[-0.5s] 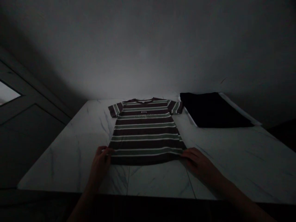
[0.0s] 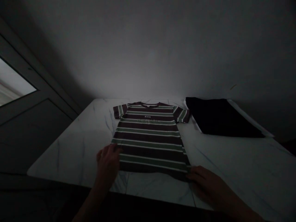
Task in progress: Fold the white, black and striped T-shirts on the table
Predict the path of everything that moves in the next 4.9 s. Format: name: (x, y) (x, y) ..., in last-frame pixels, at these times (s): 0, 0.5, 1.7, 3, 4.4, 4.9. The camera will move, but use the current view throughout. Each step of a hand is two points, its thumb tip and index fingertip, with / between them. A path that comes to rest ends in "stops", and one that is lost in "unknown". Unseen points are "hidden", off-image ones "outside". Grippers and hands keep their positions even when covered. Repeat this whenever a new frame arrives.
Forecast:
left hand: (118, 156)/(124, 152) (182, 196)/(185, 175) (157, 166)/(159, 165) (135, 166)/(139, 167) (137, 113)/(133, 108) (142, 115)/(141, 111)
right hand: (194, 180)/(185, 178) (150, 131)/(147, 130) (192, 172)/(183, 167) (176, 176)/(173, 175) (148, 144)/(141, 134) (184, 193)/(170, 181)

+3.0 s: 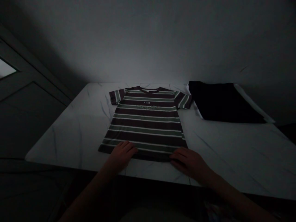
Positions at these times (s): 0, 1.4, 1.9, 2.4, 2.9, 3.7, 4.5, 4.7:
left hand: (133, 151)/(137, 152) (135, 99)/(131, 94) (140, 101)/(139, 97) (180, 166)/(188, 162) (130, 96)/(130, 97) (112, 138)/(109, 133) (125, 150)/(134, 146) (123, 149)/(131, 144)
right hand: (174, 160)/(170, 159) (146, 130)/(139, 121) (181, 174)/(168, 165) (137, 97)/(134, 98) (128, 95)/(130, 90) (125, 94)/(124, 91) (143, 88)/(143, 88) (139, 88)/(139, 87)

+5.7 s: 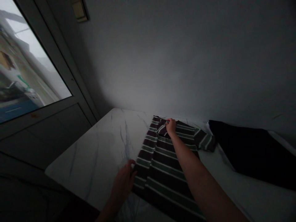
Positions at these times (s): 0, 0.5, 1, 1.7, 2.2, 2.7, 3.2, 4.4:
dark striped T-shirt: (168, 160) (161, 166) (161, 159) (161, 160) (161, 165) (161, 165) (167, 163) (155, 164)
left hand: (132, 171)/(135, 165) (131, 147)/(133, 145) (143, 120)/(145, 120) (150, 128)/(152, 123) (154, 130)/(155, 124) (157, 130)/(159, 125) (217, 144)/(209, 137) (155, 123)/(153, 121)
right hand: (166, 123)/(166, 120) (154, 124)/(158, 121) (162, 127)/(160, 121) (160, 127)/(159, 124) (154, 141)/(152, 133) (174, 172)/(175, 158) (204, 216)/(204, 201) outside/(170, 221)

